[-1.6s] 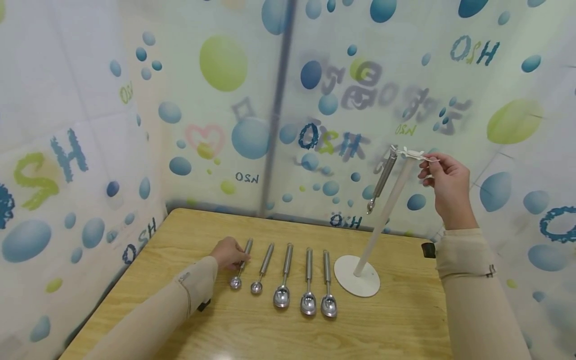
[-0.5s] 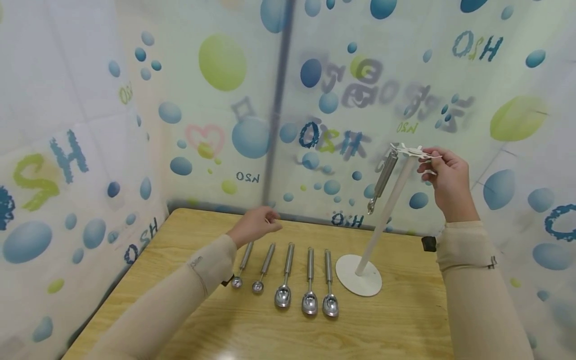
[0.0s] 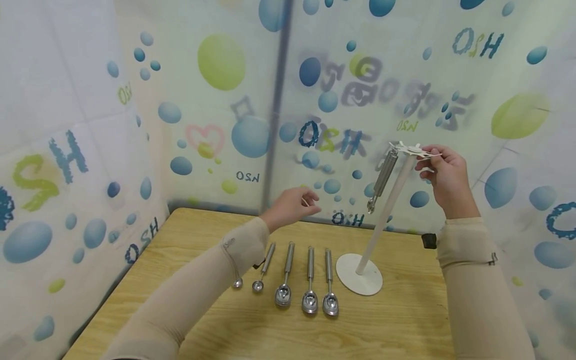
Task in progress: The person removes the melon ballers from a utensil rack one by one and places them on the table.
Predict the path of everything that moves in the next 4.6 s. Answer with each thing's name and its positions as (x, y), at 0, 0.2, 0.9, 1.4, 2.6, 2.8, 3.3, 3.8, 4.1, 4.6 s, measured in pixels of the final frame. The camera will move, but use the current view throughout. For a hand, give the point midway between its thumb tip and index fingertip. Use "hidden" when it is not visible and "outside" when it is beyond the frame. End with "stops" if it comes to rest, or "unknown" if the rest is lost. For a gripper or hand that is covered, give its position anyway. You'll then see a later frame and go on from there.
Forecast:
small steel melon baller: (383, 181) (383, 181) (383, 181) (383, 181) (387, 181) (387, 181) (391, 182) (395, 188) stops
left hand: (315, 206) (333, 200) (361, 189) (369, 184) (382, 183) (382, 182) (389, 180) (396, 178) stops
right hand: (420, 148) (420, 148) (422, 146) (437, 148) (426, 147) (425, 148) (423, 146) (422, 146) (435, 148) (424, 152)

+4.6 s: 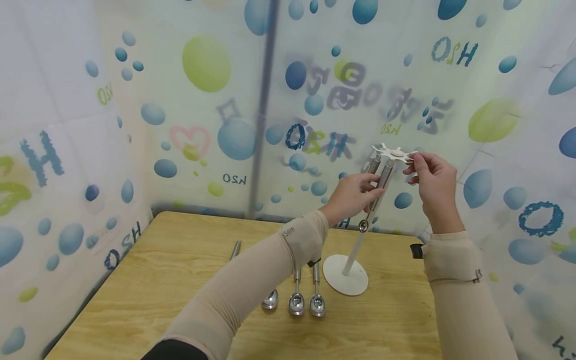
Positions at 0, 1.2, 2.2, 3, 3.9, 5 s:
small steel melon baller: (378, 191) (384, 192) (322, 195) (277, 208) (258, 216) (233, 227)
left hand: (379, 184) (387, 185) (324, 187) (278, 199) (257, 205) (233, 217)

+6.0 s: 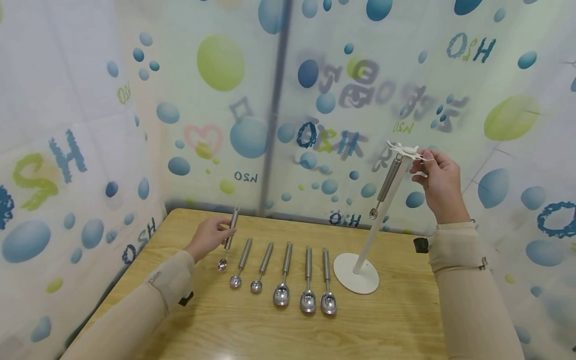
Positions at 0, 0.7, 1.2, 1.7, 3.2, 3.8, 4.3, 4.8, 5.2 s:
small steel melon baller: (229, 238) (224, 241) (222, 248) (222, 253) (224, 256) (240, 253) stops
left hand: (231, 228) (225, 234) (224, 239) (223, 247) (223, 248) (242, 225) (303, 207) (354, 184) (383, 181)

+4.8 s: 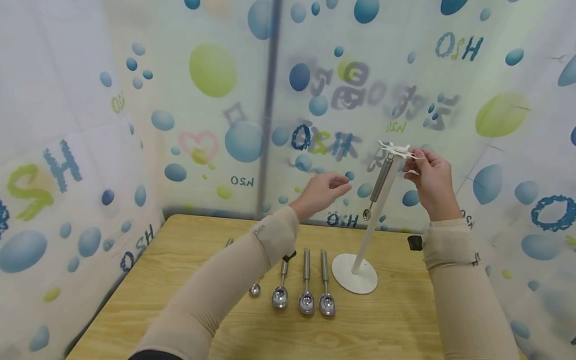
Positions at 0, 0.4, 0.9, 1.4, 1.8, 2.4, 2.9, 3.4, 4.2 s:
small steel melon baller: (379, 186) (379, 186) (383, 188) (381, 190) (380, 188) (370, 191) (350, 194) (337, 195) (315, 201)
left hand: (347, 184) (376, 181) (383, 182) (382, 184) (383, 184) (373, 185) (351, 188) (337, 188) (316, 196)
right hand: (406, 150) (406, 150) (407, 150) (418, 148) (409, 153) stops

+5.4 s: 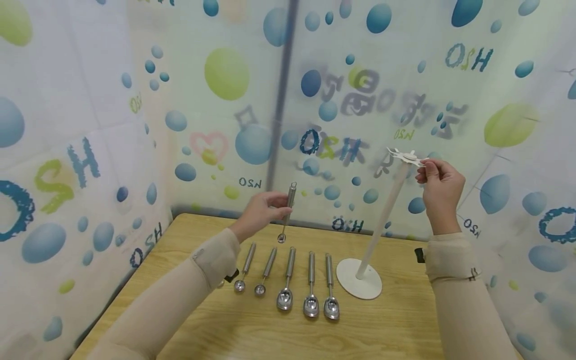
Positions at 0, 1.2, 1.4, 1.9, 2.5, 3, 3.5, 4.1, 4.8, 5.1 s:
small steel melon baller: (288, 211) (243, 218) (236, 217) (219, 228) (210, 243) (209, 252) stops
left hand: (288, 204) (241, 210) (234, 210) (218, 217) (210, 235) (210, 244) (208, 249) (208, 246) (237, 217) (253, 253)
right hand: (419, 159) (419, 159) (418, 160) (418, 159) (418, 159) (419, 159) (417, 158) (419, 157) (393, 199) (335, 266)

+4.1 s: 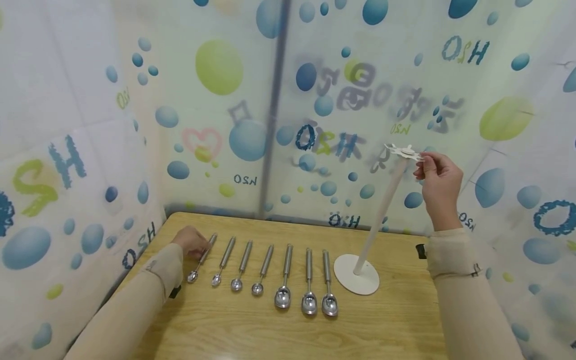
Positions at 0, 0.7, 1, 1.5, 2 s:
left hand: (203, 246) (232, 216) (250, 252) (252, 278) (248, 269)
right hand: (417, 153) (393, 196) (333, 264) (330, 275) (326, 271)

